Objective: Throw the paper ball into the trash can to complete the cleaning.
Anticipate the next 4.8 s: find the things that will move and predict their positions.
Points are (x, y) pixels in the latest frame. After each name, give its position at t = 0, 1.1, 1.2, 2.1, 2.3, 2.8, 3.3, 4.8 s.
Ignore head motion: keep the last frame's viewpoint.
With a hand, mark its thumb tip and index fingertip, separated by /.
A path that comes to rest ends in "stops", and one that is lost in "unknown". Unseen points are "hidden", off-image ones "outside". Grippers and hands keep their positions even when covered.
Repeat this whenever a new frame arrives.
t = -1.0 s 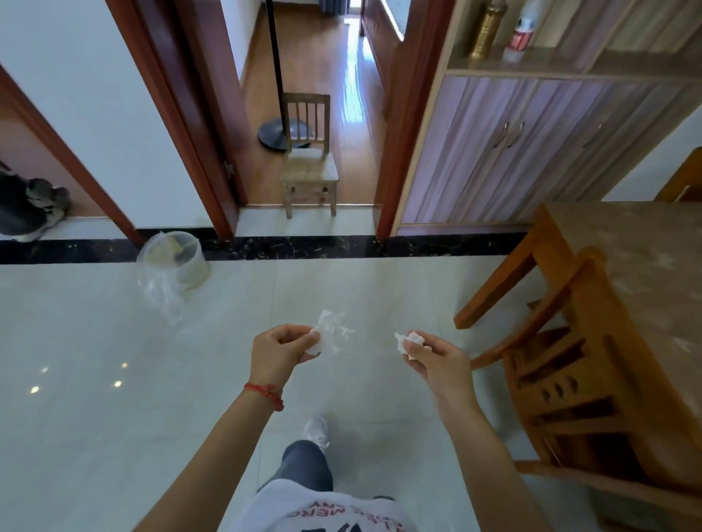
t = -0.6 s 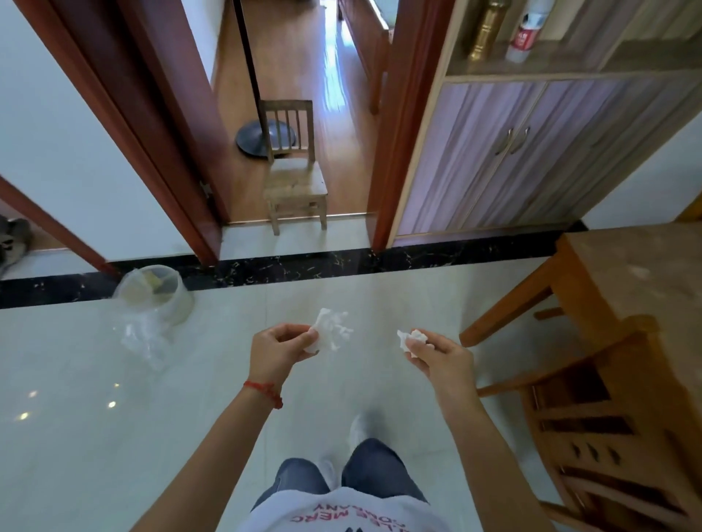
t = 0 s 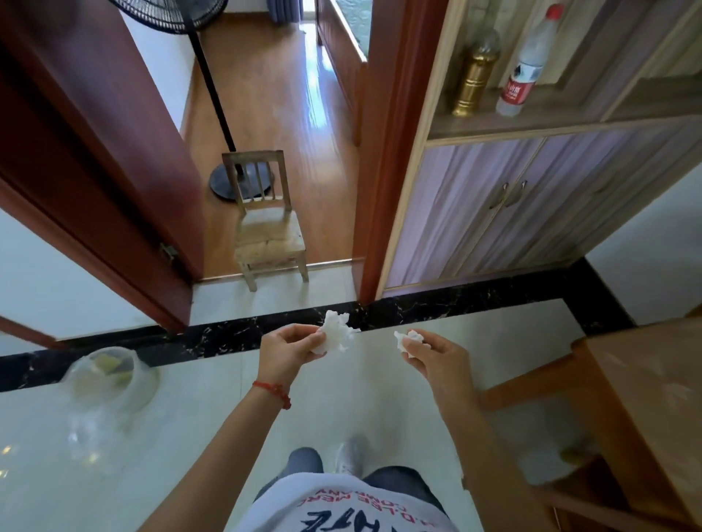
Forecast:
larger crumpled white paper ball: (337, 332) (448, 222) (459, 222) (601, 197) (636, 191) outside outside outside
smaller crumpled white paper ball: (408, 341) (487, 262) (494, 261) (647, 228) (678, 218) outside outside outside
left hand: (325, 335)/(323, 332) (441, 214)/(444, 212) (450, 216)/(456, 212) (589, 194)/(597, 185) (624, 188)/(633, 180) outside outside outside
right hand: (401, 339)/(404, 332) (478, 256)/(471, 265) (486, 256)/(488, 253) (645, 222)/(647, 225) (677, 215)/(678, 214) outside outside outside

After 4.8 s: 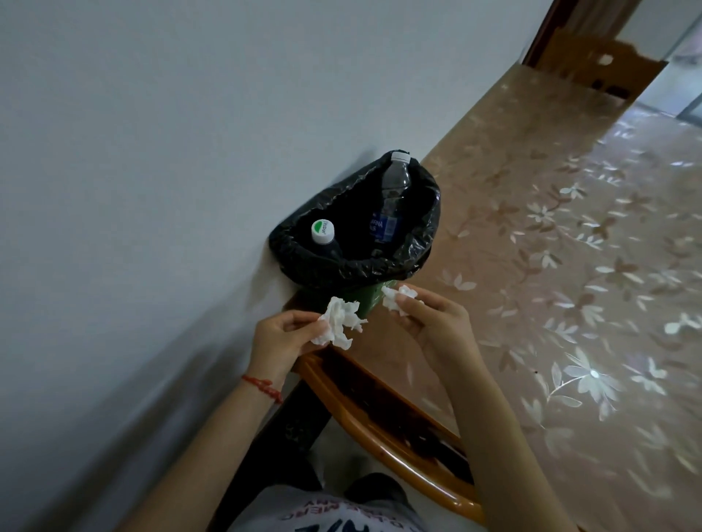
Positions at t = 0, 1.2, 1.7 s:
larger crumpled white paper ball: (341, 321) (365, 314) (397, 239)
left hand: (328, 323)/(323, 318) (350, 313)/(347, 308) (379, 240)/(377, 233)
right hand: (392, 299)/(393, 292) (407, 320)/(423, 293) (419, 344)/(434, 317)

